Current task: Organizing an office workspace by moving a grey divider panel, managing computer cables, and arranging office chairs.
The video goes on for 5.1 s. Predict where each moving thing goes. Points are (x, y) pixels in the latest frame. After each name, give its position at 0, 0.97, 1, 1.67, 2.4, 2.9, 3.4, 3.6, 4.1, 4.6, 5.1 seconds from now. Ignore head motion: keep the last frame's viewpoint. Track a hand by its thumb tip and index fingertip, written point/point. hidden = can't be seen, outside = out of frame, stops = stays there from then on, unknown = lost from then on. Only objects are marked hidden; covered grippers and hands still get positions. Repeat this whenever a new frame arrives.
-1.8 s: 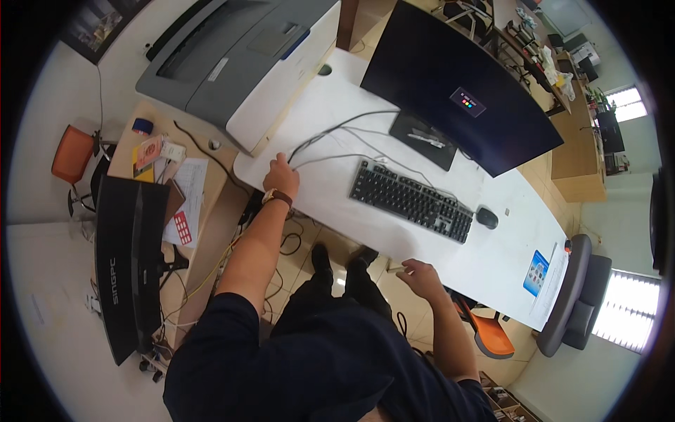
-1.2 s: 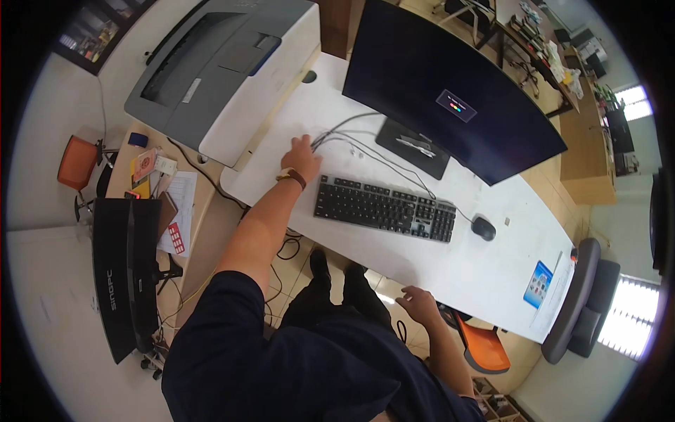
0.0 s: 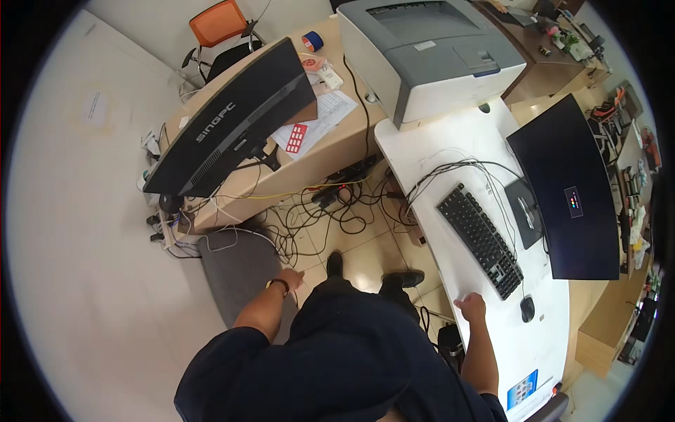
left hand: (303, 278)/(296, 284) (273, 272)/(275, 275) (274, 266)/(275, 270) (275, 262)/(275, 267) (279, 270)/(278, 277) (279, 266)/(279, 272) (278, 273)/(284, 266) (280, 268)/(278, 272) (283, 267)/(282, 269) (280, 275)/(282, 269) (277, 270)/(277, 271)
right hand: (455, 303)/(466, 305) (437, 293)/(455, 289) (436, 292)/(454, 287) (419, 324)/(423, 331) (416, 313)/(420, 318) (412, 314)/(417, 317) (415, 320)/(417, 327) (417, 316)/(420, 322) (414, 319)/(415, 324) stops

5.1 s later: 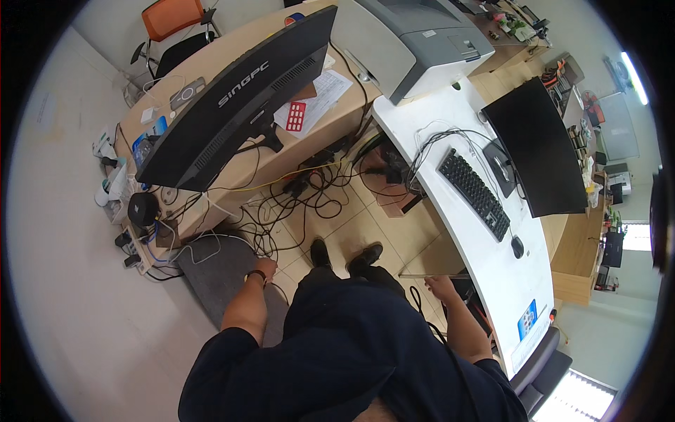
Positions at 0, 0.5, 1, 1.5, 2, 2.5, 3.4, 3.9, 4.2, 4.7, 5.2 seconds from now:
left hand: (271, 269)/(271, 271) (274, 271)/(269, 277) (271, 272)/(274, 274) (276, 277)/(278, 278) (277, 276)/(277, 279) (273, 273)/(271, 276) (280, 275)/(280, 277) (284, 286)/(286, 279) (295, 301)/(294, 303) (355, 313)/(331, 318) (359, 322)/(342, 327)
right hand: (425, 279)/(427, 286) (425, 277)/(426, 282) (423, 273)/(424, 280) (405, 292)/(413, 294) (397, 295)/(405, 296) (397, 295)/(401, 297) (405, 308)/(409, 312) (415, 310)/(412, 309) (422, 319)/(417, 320) (414, 321)/(412, 324) (420, 322)/(419, 324)

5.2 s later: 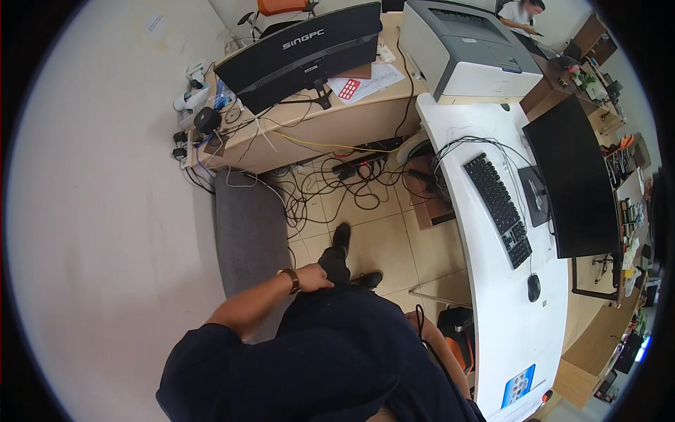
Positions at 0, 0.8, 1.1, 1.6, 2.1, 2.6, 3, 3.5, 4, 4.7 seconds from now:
left hand: (334, 285)/(318, 287) (330, 287)/(318, 288) (331, 288)/(318, 288) (333, 289)/(319, 290) (335, 289)/(320, 291) (336, 289)/(323, 290) (336, 290)/(323, 291) (336, 290)/(324, 290) (334, 291)/(321, 292) (248, 286)/(239, 278)
right hand: (399, 323)/(398, 327) (397, 323)/(392, 325) (396, 325)/(393, 326) (398, 329)/(395, 328) (398, 327)/(396, 329) (397, 324)/(397, 325) (401, 326)/(400, 324) (398, 326)/(401, 323) (398, 329)/(400, 331) (378, 306)/(391, 310)

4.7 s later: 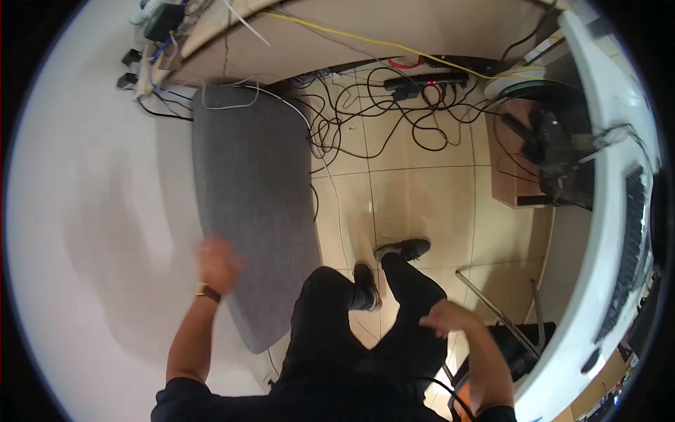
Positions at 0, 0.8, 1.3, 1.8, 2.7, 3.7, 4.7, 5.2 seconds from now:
left hand: (239, 260)/(226, 247) (171, 238)/(159, 227) (111, 272)/(104, 260) (109, 270)/(102, 258) (159, 242)/(150, 229) (178, 243)/(152, 230) stops
right hand: (420, 322)/(434, 330) (399, 213)/(435, 195) (397, 214)/(431, 193) unknown

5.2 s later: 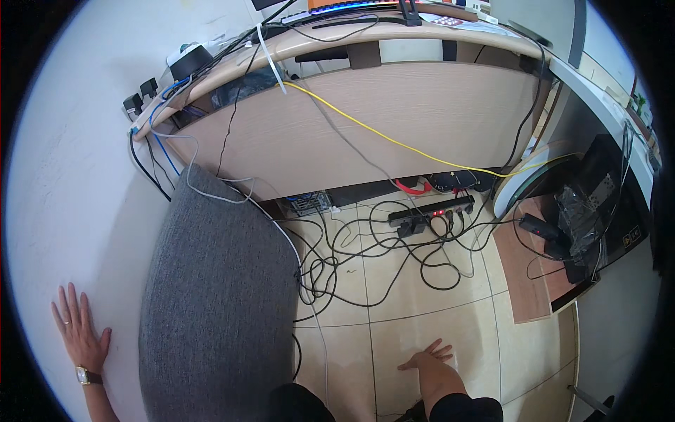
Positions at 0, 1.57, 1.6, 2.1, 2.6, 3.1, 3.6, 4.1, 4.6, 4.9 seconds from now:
left hand: (101, 328)/(79, 291) (105, 335)/(76, 291) (106, 336)/(77, 290) (116, 359)/(77, 299) (116, 363)/(79, 306) stops
right hand: (400, 369)/(443, 339) (427, 325)/(469, 311) (435, 315)/(477, 306) (440, 324)/(478, 303) (437, 319)/(478, 307) unknown

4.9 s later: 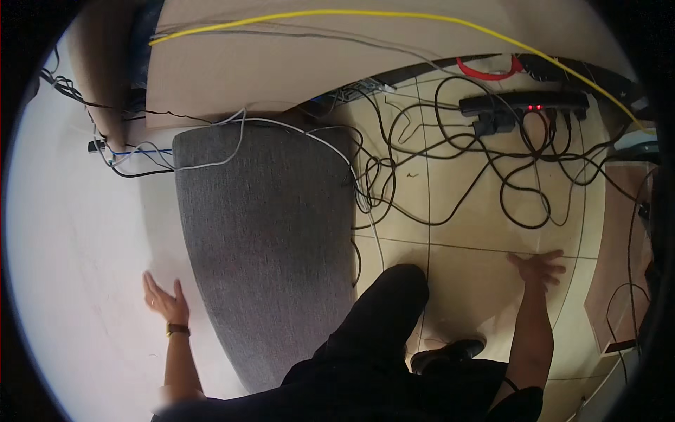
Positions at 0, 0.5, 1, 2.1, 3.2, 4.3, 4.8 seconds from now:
long black power cable: (403, 160) (403, 160) (412, 162) (433, 151) (425, 157) stops
left hand: (178, 284)/(150, 272) (370, 211)/(367, 212) (407, 173)/(407, 179) (419, 159)/(418, 159) (399, 285)/(414, 272) (420, 291)/(427, 276) (438, 193)/(438, 171)
right hand: (514, 256)/(562, 252) (516, 257)/(566, 252) (513, 258)/(564, 253) (513, 259)/(564, 256) (518, 270)/(544, 261) unknown

